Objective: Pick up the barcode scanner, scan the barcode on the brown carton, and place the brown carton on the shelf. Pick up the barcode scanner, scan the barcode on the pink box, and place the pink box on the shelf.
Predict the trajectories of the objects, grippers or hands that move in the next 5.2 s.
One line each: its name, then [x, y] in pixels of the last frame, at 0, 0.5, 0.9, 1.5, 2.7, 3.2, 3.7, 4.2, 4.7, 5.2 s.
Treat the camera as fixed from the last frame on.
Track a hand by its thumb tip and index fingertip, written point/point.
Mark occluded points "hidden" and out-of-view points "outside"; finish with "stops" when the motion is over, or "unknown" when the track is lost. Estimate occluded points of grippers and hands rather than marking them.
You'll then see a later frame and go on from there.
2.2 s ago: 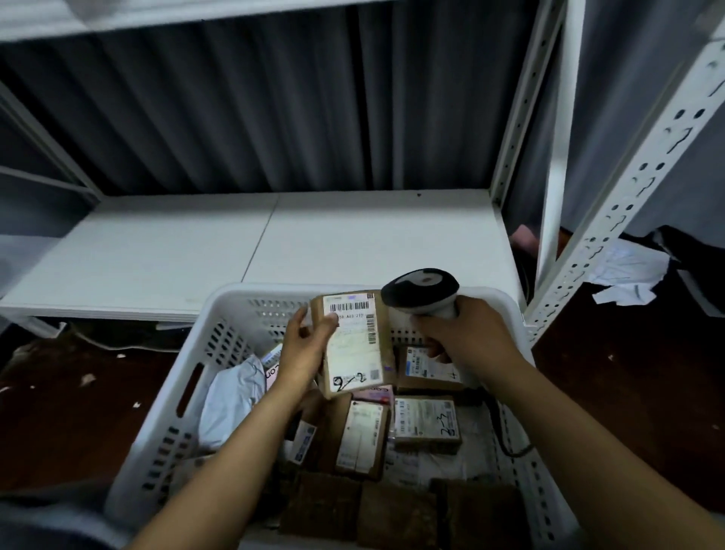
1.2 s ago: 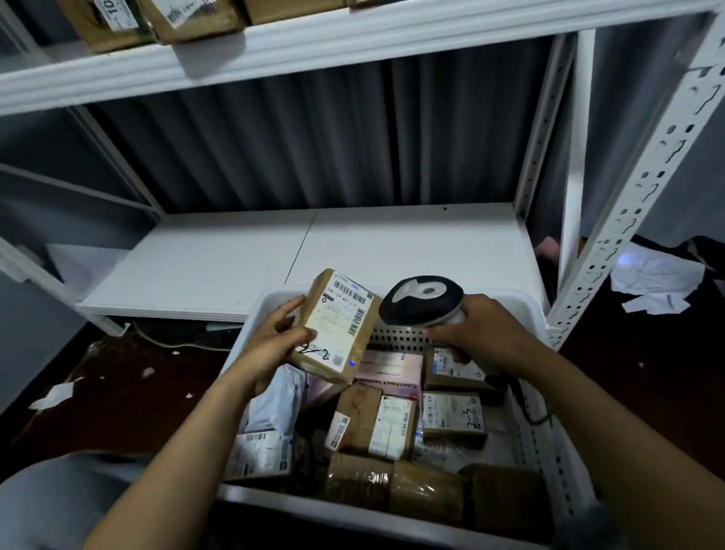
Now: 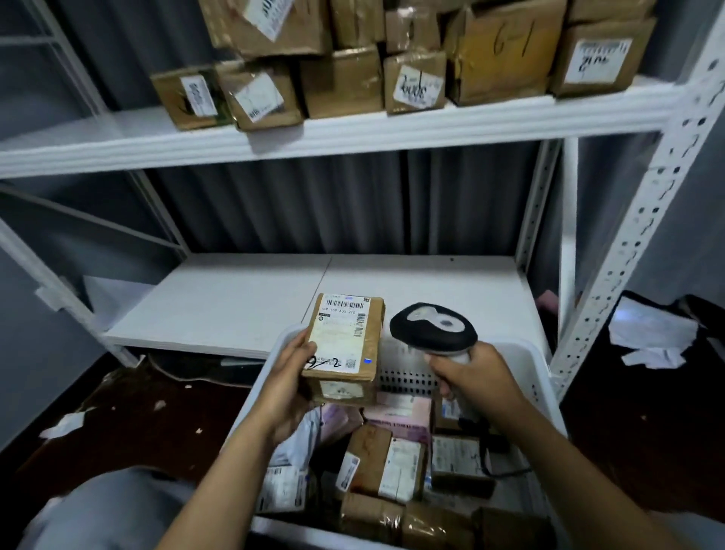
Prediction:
handheld barcode scanner: [435, 333] [310, 219] [204, 51] outside outside [384, 260] [418, 380] [410, 369] [416, 353] [443, 354]
brown carton marked 2-6: [343, 347] [255, 251] [135, 109] [193, 22] stops
pink contact lens box: [338, 422] [338, 422] [338, 422] [338, 422] [338, 422] [338, 422] [338, 422] [346, 403] [356, 403] [383, 385]
left hand: [315, 345]/[321, 328] [218, 252]/[233, 228] [91, 100]/[93, 87] outside/[167, 2] [214, 77]/[188, 24] [316, 295]/[307, 259] [346, 425]/[335, 392] [363, 417]/[343, 389] [355, 411]/[330, 367] [357, 417]/[339, 363]
right hand: [426, 358]/[436, 369] [290, 247]/[294, 257] [184, 82]/[198, 91] outside [291, 37]/[302, 47] [386, 285]/[391, 290] [422, 395]/[433, 397] [413, 385]/[424, 392] [414, 371]/[422, 376] [429, 363]/[430, 371]

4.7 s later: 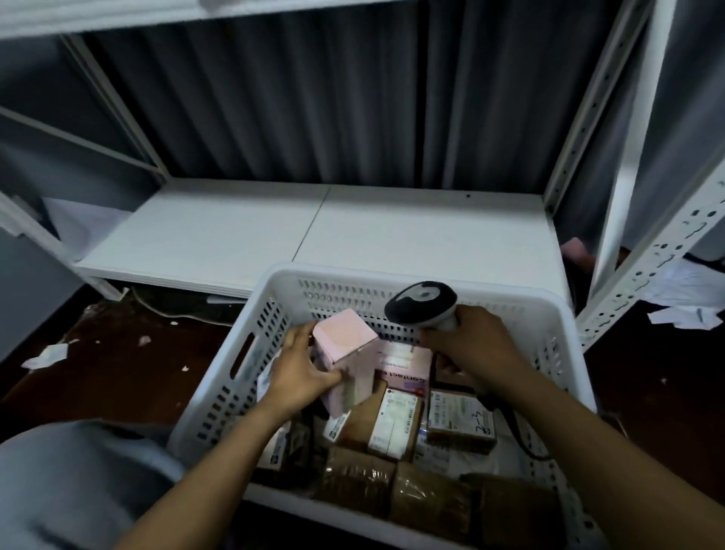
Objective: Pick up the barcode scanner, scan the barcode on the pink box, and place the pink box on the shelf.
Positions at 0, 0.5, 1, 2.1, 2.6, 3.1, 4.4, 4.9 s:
handheld barcode scanner: [424, 307] [460, 311] [468, 293] [436, 294] [435, 292] [508, 247] outside outside
pink contact lens box: [347, 358] [380, 346] [373, 331] [310, 308] [313, 306] [353, 254] outside outside
left hand: [345, 369]/[317, 316] [342, 388]/[324, 316] [340, 343]/[300, 292] [284, 324]/[250, 312] [287, 320]/[252, 309] [290, 249]/[287, 240] outside outside
right hand: [420, 331]/[430, 337] [440, 322]/[441, 331] [446, 299]/[443, 303] [432, 317]/[442, 333] [431, 318]/[443, 334] [480, 278]/[483, 285] outside outside

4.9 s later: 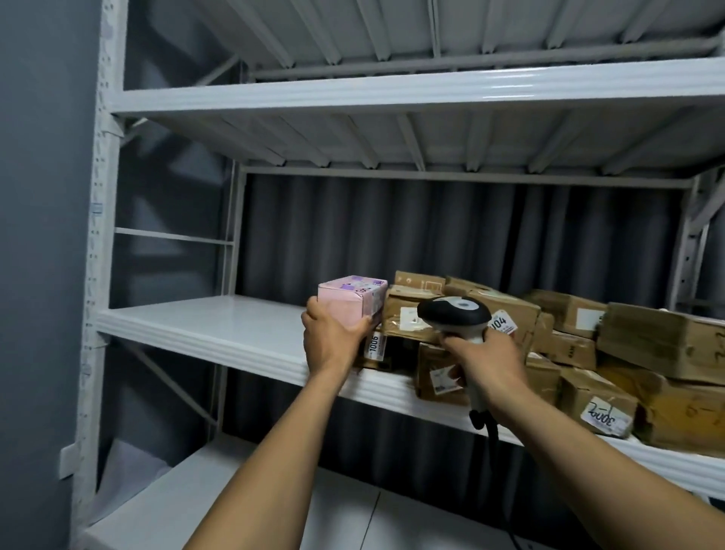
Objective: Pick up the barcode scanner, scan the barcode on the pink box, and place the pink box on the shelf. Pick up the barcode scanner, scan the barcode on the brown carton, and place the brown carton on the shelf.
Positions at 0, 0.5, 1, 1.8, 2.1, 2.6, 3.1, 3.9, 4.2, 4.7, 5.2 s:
handheld barcode scanner: [457, 321] [464, 316] [468, 323] outside outside outside outside outside outside outside outside
left hand: [370, 317]/[320, 304] [375, 351]/[358, 307] [385, 358]/[366, 311] outside outside outside outside outside outside outside outside
right hand: [441, 334]/[449, 339] [452, 334]/[459, 334] [456, 343]/[465, 343] outside outside outside outside outside outside outside outside

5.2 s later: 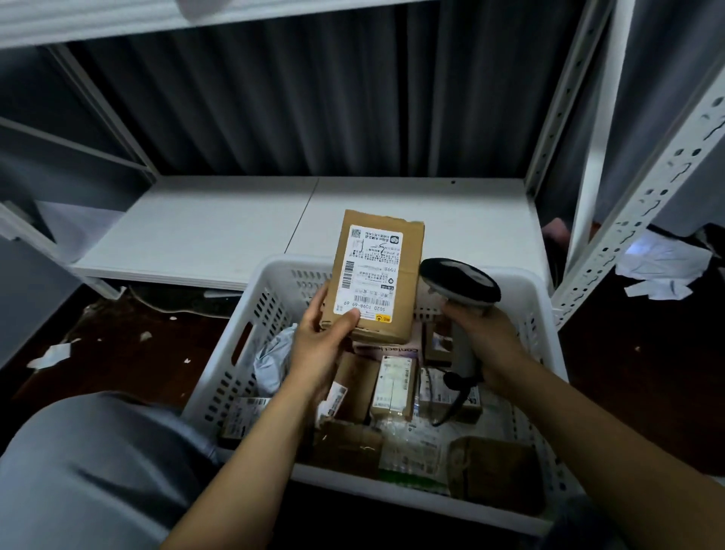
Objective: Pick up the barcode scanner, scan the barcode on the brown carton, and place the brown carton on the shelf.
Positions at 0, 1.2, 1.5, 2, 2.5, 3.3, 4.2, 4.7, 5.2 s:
handheld barcode scanner: [461, 290] [441, 280] [440, 278] [341, 230] outside outside outside outside [372, 226]
brown carton with yellow-marked label: [374, 276] [349, 298] [344, 290] [276, 237] outside outside outside stops
left hand: [360, 314]/[333, 282] [332, 323]/[311, 278] [317, 306]/[305, 286] [193, 233]/[220, 242] outside outside [59, 15]/outside [81, 33]/outside [294, 280]/[280, 240]
right hand: [441, 304]/[439, 306] [437, 304]/[446, 301] [431, 304]/[442, 316] [310, 257]/[319, 240] outside outside outside outside [365, 260]/[377, 262]

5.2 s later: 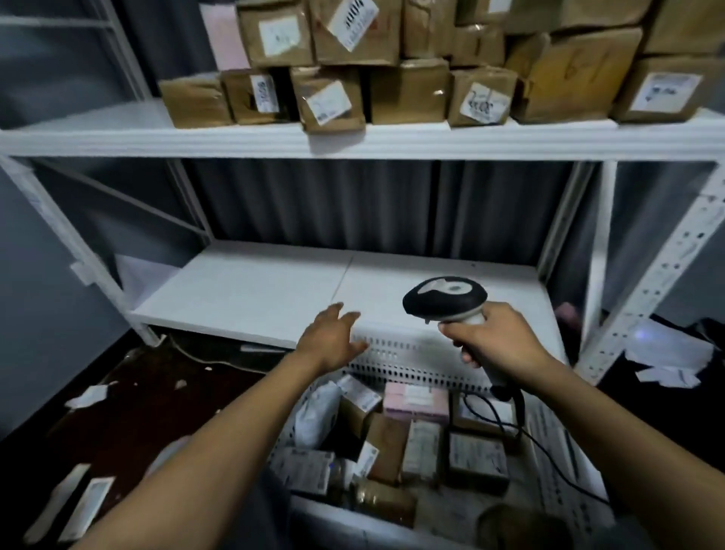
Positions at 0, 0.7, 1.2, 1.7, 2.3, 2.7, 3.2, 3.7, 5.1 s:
handheld barcode scanner: [447, 303] [430, 398] [419, 395] [437, 379] [468, 365] [468, 363] [452, 363] [462, 358] [440, 169]
small brown carton with blue dot: [307, 472] [317, 474] [315, 476] [381, 413] [412, 404] [409, 400] [361, 369] [375, 377] [366, 200]
left hand: [367, 339]/[354, 306] [333, 471]/[309, 438] [337, 502]/[329, 446] [389, 402]/[366, 382] [401, 437]/[391, 369] [397, 416]/[387, 368] [347, 361]/[344, 357] [355, 361]/[358, 355] [358, 195]/[344, 170]
right hand: [442, 327]/[449, 329] [431, 421]/[439, 427] [417, 415]/[423, 418] [426, 393]/[427, 390] [449, 366]/[447, 375] [449, 371]/[447, 377] [447, 385]/[458, 395] [458, 380]/[465, 385] [413, 180]/[418, 173]

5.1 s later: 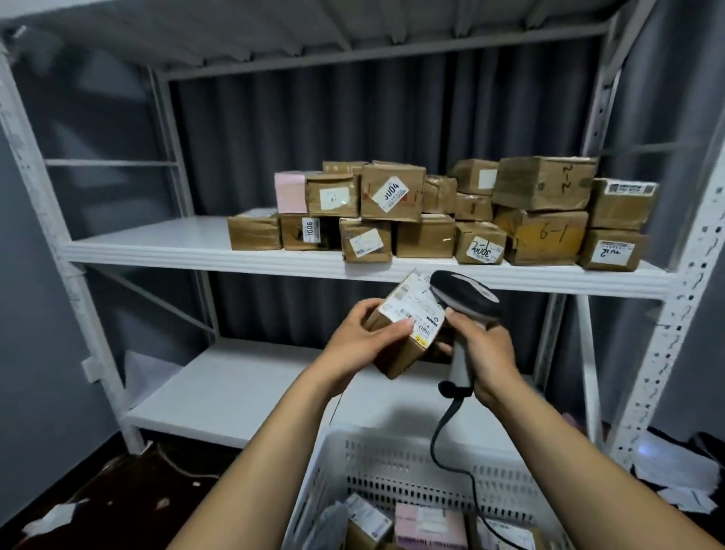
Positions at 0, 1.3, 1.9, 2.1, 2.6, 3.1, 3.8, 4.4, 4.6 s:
handheld barcode scanner: [464, 305] [582, 241] [572, 240] [566, 250] [524, 392] [485, 517] [480, 521] [498, 503] [515, 493]
small brown carton with blue dot: [406, 323] [482, 206] [482, 205] [482, 205] [482, 205] hidden hidden hidden hidden
small taped brown carton: outside outside outside outside outside outside outside outside [492, 545]
left hand: [414, 326]/[395, 303] [512, 208]/[480, 183] [487, 252]/[486, 214] [489, 255]/[488, 218] [444, 423]/[437, 390] outside outside outside/[452, 542] outside/[431, 511]
right hand: [445, 312]/[447, 306] [562, 251]/[567, 258] [554, 251]/[560, 259] [551, 260]/[555, 268] [516, 410]/[522, 414] [484, 537]/[498, 546] [480, 540]/outside [493, 523]/[500, 533] [497, 501]/[508, 512]

